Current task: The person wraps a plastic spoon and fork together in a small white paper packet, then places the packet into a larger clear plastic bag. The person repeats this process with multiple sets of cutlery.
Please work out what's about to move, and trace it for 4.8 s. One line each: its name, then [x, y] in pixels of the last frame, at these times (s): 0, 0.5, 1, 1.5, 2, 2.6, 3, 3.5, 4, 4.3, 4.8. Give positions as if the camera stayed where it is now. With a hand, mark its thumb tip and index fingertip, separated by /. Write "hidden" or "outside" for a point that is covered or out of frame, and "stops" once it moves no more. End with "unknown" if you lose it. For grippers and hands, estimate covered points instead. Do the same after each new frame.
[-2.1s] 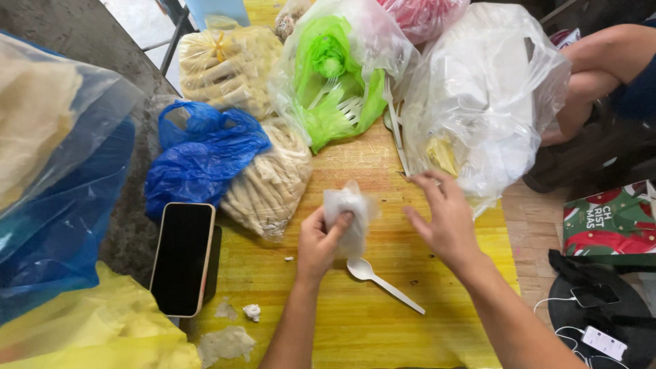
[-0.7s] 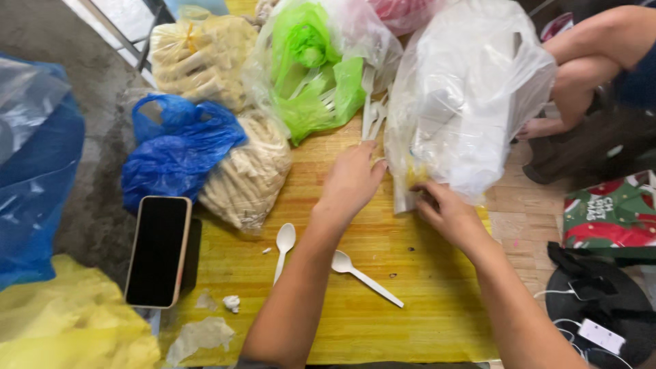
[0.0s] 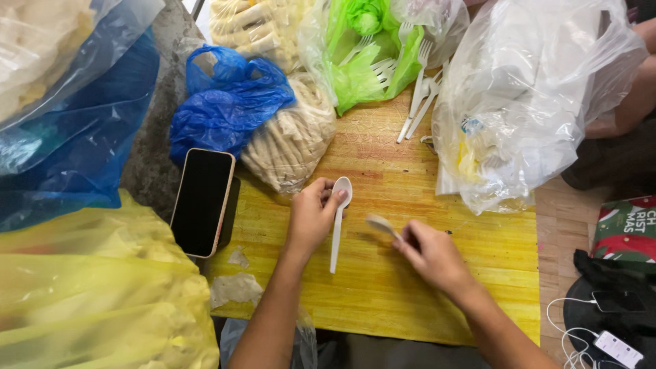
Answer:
white plastic spoon: [396, 235] [412, 210] [424, 201] [435, 214] [433, 215] [452, 197] [421, 215] [415, 227] [418, 223] [483, 224] [497, 238]
white plastic spoon: [338, 219] [375, 206] [405, 212] stops
white plastic fork: [354, 53] [354, 53] [354, 53] [358, 68] [361, 46] [412, 186] [408, 220] [413, 225] [415, 221] [482, 221] [493, 238]
left hand: [343, 191]/[341, 187] [366, 190]/[370, 177] [379, 115]/[381, 116] [372, 99]/[363, 87] [356, 57]/[353, 56] [414, 193]/[413, 193] [408, 227]/[409, 223] [401, 219]/[395, 201] [408, 204]/[407, 199] [468, 167]/[468, 162] [496, 97]/[483, 102]
right hand: [394, 243]/[406, 240] [407, 213]/[417, 211] [420, 215]/[416, 213] [433, 230]/[426, 225] [430, 228]/[421, 224] [451, 213]/[438, 204] [428, 231]/[415, 219] [425, 236]/[406, 230] [422, 238]/[411, 229] [481, 237]/[465, 225] [490, 252]/[478, 238]

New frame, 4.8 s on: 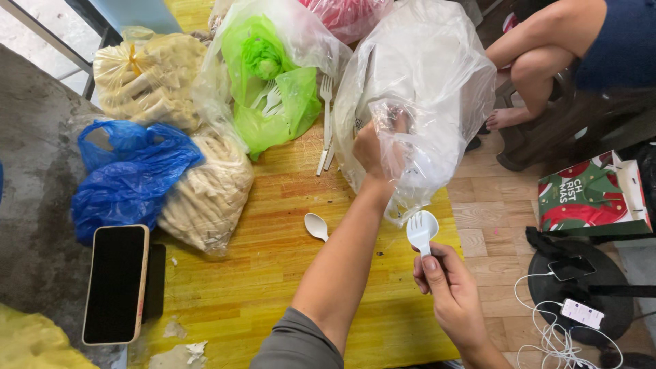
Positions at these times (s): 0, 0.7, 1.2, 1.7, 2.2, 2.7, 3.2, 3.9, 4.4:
white plastic spoon: [426, 249] [408, 237] [386, 217] [375, 256] [359, 252] [347, 243] hidden hidden hidden
white plastic fork: [424, 249] [405, 237] [377, 217] [367, 259] [351, 254] [339, 245] [341, 250] [341, 256] [372, 256]
white paper napkin: hidden [375, 220] [356, 261] [339, 247] [338, 253] [331, 249] [330, 236] [331, 251] [363, 254]
left hand: [405, 114]/[397, 119] [375, 245]/[367, 238] [340, 273]/[316, 223] [342, 283]/[342, 244] [340, 268]/[338, 238] [327, 253]/[331, 233] [340, 266]/[332, 239] [328, 251]/[317, 224] [358, 247]/[356, 238]
right hand: [428, 262]/[415, 250] [387, 254]/[399, 228] [375, 242]/[363, 236] [380, 256]/[386, 258] [362, 259]/[366, 245] [359, 275]/[349, 252] [349, 248]/[361, 245] [357, 266]/[349, 251] [383, 265]/[379, 255]

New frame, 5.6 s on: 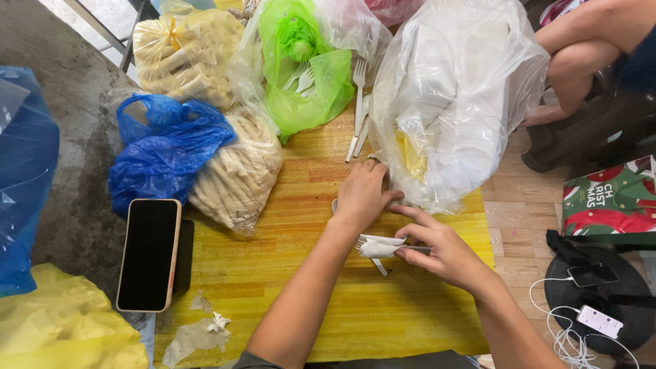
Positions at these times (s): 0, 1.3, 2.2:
white plastic spoon: [397, 246] [375, 228] hidden
white plastic fork: [394, 246] [374, 226] [384, 229]
white paper napkin: [380, 246] [369, 204] [377, 225]
small clear plastic bag: [395, 184] [323, 166] [306, 182]
left hand: [395, 190]/[383, 176] [333, 234]/[331, 230] [325, 229]/[329, 223]
right hand: [401, 253]/[400, 242] [382, 222]/[360, 207] [393, 241]/[387, 231]

